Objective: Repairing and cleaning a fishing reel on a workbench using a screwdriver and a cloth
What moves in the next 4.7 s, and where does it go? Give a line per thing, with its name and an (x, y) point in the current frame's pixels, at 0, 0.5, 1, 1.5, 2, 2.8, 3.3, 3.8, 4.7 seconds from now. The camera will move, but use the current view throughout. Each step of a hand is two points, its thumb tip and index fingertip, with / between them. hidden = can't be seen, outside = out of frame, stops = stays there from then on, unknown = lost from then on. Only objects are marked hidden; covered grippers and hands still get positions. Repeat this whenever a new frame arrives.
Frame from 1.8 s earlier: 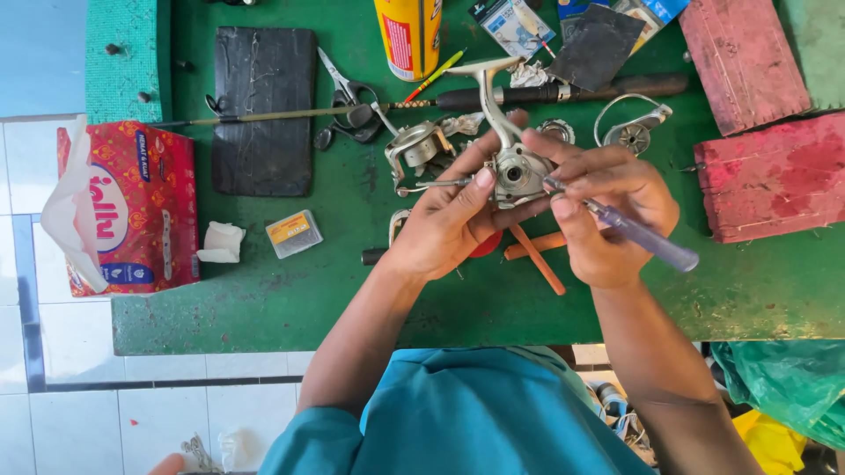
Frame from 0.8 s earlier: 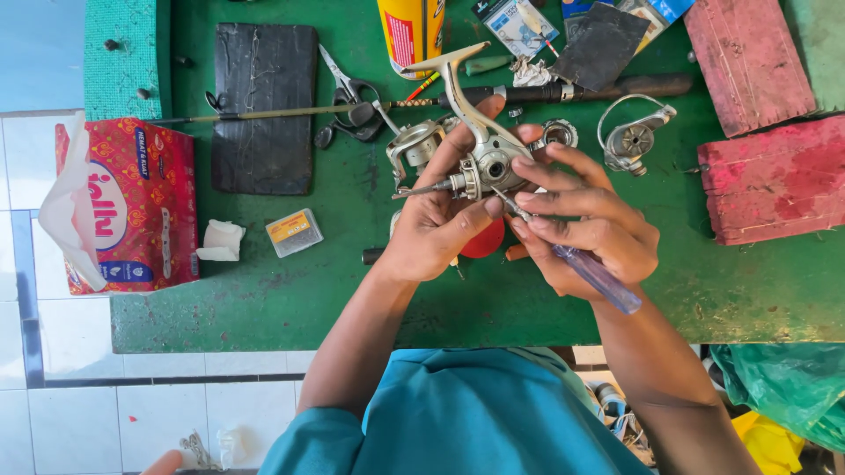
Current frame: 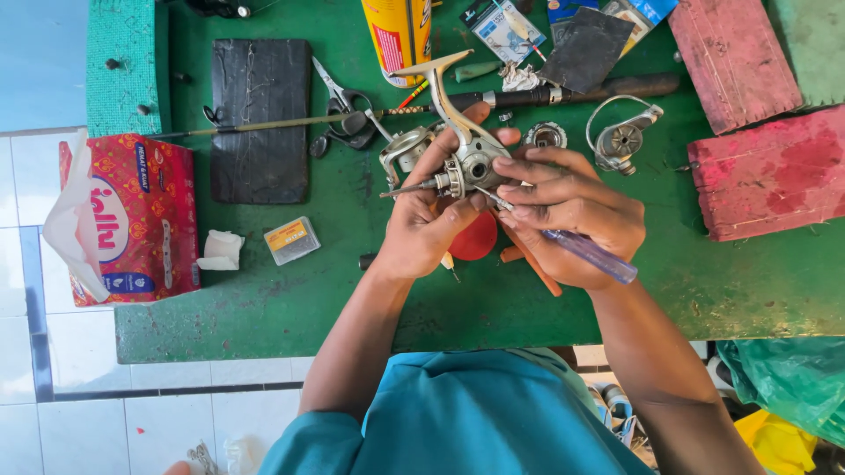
purple-handled screwdriver: (560, 236) (556, 252) (545, 261) (579, 236) (574, 231) (564, 237) (572, 241) (568, 240) (536, 267)
left hand: (484, 199)/(472, 117) (491, 200)/(483, 114) (501, 203)/(490, 121) (492, 198)/(485, 117) (492, 200)/(485, 112) (488, 205)/(484, 127) (484, 205)/(482, 128) (489, 208)/(489, 124) (502, 207)/(486, 128)
right hand: (496, 213)/(517, 228) (494, 223)/(514, 229) (504, 233)/(518, 240) (517, 213)/(540, 225) (511, 210)/(535, 222) (509, 212)/(523, 220) (515, 215)/(532, 228) (512, 212)/(526, 223) (502, 229)/(510, 238)

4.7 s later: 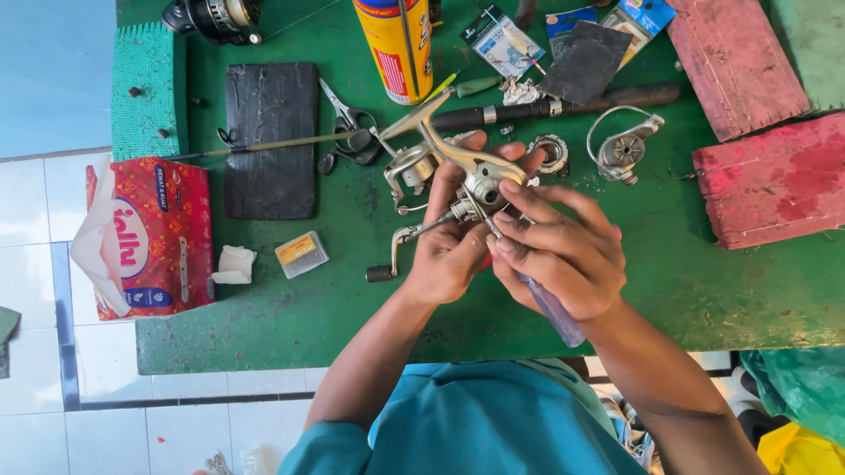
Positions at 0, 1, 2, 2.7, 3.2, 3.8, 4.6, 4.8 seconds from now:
silver fishing reel body: (485, 182) (483, 189) (487, 195) (483, 187) (473, 179) (476, 178) (465, 185) (464, 195)
purple-handled screwdriver: (527, 277) (537, 282) (605, 243) (585, 246) (575, 248) (570, 251) (634, 231) (570, 251)
left hand: (495, 220)/(479, 146) (501, 222)/(483, 161) (493, 222)/(466, 174) (496, 207)/(470, 143) (487, 198)/(459, 140) (491, 196)/(462, 140) (490, 198)/(453, 134) (486, 193)/(455, 155)
right hand: (493, 241)/(501, 249) (500, 246)/(515, 259) (566, 206)/(585, 205) (534, 214)/(553, 213) (520, 213)/(540, 219) (517, 214)/(531, 217) (587, 211)/(567, 243) (525, 216)/(498, 204)

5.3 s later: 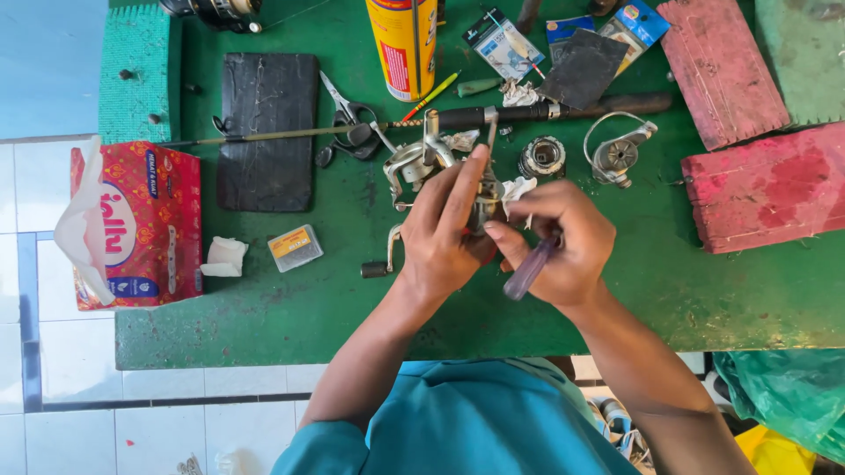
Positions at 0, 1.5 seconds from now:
silver fishing reel body: (482, 195) (454, 172)
purple-handled screwdriver: (536, 259) (605, 159)
left hand: (493, 189)/(484, 149) (475, 187)/(440, 149)
right hand: (496, 224)/(513, 200) (574, 156)/(595, 111)

